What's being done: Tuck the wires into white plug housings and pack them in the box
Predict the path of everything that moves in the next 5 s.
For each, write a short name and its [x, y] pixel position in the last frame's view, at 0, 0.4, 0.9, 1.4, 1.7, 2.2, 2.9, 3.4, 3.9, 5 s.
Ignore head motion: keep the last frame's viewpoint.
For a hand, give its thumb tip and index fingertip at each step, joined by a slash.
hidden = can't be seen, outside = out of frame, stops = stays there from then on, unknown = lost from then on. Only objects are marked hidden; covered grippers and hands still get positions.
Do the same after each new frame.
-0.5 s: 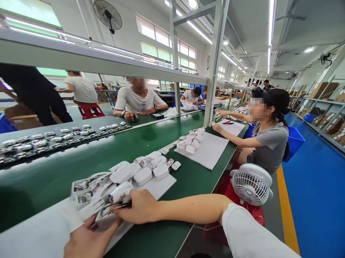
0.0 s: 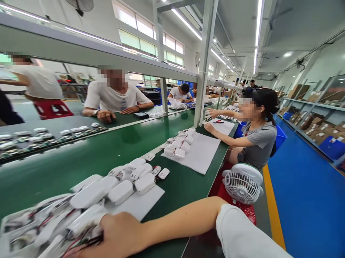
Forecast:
black tweezers: [89, 242] [96, 239] [96, 231] [94, 236] [94, 234] [93, 234] [100, 213] [87, 232] [90, 224] [96, 208]
white plug housing with wires: [73, 244] outside outside outside outside outside outside outside outside outside
right hand: outside/[97, 241] outside/[89, 249] outside/[75, 254] outside outside/[77, 257] outside/[83, 254] [93, 218]/[91, 222] [75, 243]/[63, 250] [83, 232]/[67, 243] [78, 225]/[73, 228]

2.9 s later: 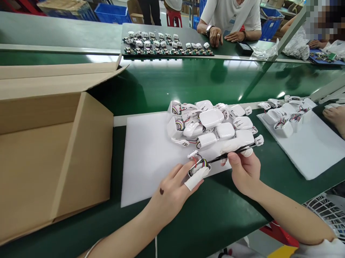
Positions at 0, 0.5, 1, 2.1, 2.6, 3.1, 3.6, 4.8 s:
black tweezers: [233, 153] [235, 171] [233, 162] [260, 162] [219, 170] [229, 167] [231, 163] [226, 163]
left hand: [195, 179]/[202, 172] [196, 177]/[203, 174] [196, 177]/[205, 172] [197, 178]/[204, 174] [197, 179]/[199, 181] [197, 177]/[202, 176] stops
right hand: [228, 154]/[224, 154] [223, 170]/[217, 169] [224, 162]/[216, 163] [235, 162]/[229, 160] [214, 171]/[209, 169] [220, 167]/[213, 165] [224, 162]/[217, 165] [213, 160]/[208, 160]

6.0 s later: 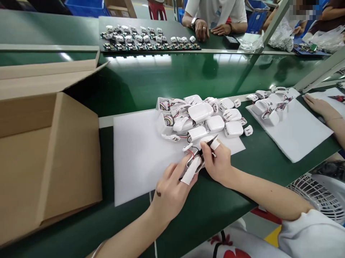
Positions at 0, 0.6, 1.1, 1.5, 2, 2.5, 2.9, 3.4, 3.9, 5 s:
black tweezers: [206, 145] [242, 148] [218, 149] [214, 150] [215, 147] [218, 152] [215, 146] [209, 150] [224, 154] [214, 156]
left hand: [193, 170]/[197, 165] [192, 170]/[195, 166] [192, 172]/[196, 165] [191, 172]/[197, 168] [191, 169]/[199, 163] [192, 170]/[200, 164] [191, 169]/[199, 164] [191, 170]/[197, 168] [190, 169]/[196, 167] [198, 175]/[199, 158]
right hand: [203, 145]/[201, 152] [235, 150]/[224, 148] [213, 152]/[205, 153] [205, 152]/[200, 157] [208, 147]/[203, 153] [205, 148]/[201, 151] [208, 143]/[205, 150] [204, 149]/[201, 153] [222, 155]/[213, 155] [217, 154]/[211, 159]

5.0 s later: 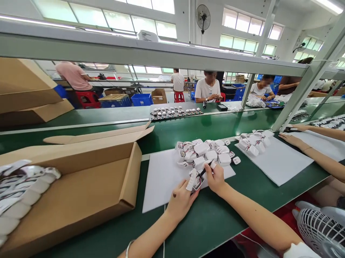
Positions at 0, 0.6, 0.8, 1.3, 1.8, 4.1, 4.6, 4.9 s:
black tweezers: [205, 169] [205, 172] [209, 172] [206, 172] [208, 168] hidden [220, 172] [212, 171]
white plug housing with wires: [196, 181] [197, 182] [196, 182] [197, 182] [196, 181] outside [4, 244] [4, 244]
left hand: [197, 187]/[198, 173] [197, 187]/[197, 172] [196, 187]/[196, 172] [197, 188]/[198, 177] [197, 187]/[197, 172] [18, 239]/outside [75, 174]/[66, 163] [183, 158]/[177, 157]

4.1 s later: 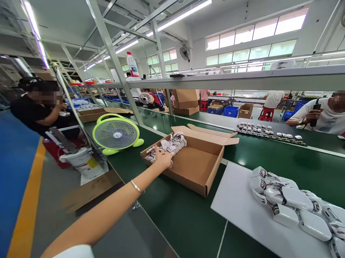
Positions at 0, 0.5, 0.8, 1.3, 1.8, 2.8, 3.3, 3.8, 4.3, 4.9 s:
black tweezers: hidden outside [314, 254] [303, 240] [303, 225] outside [315, 255] [316, 246] [311, 240] [312, 242]
white plug housing with wires: [259, 186] [259, 186] [258, 181] [247, 189] [259, 206] [286, 241] [290, 242] stops
left hand: [170, 166]/[168, 159] [197, 152]/[196, 143] [264, 191]/[254, 183] [257, 200]/[246, 187] [268, 216]/[254, 194] [294, 256]/[284, 233] [297, 251]/[291, 233] [298, 256]/[289, 228] [297, 253]/[293, 226] [287, 255]/[293, 250]

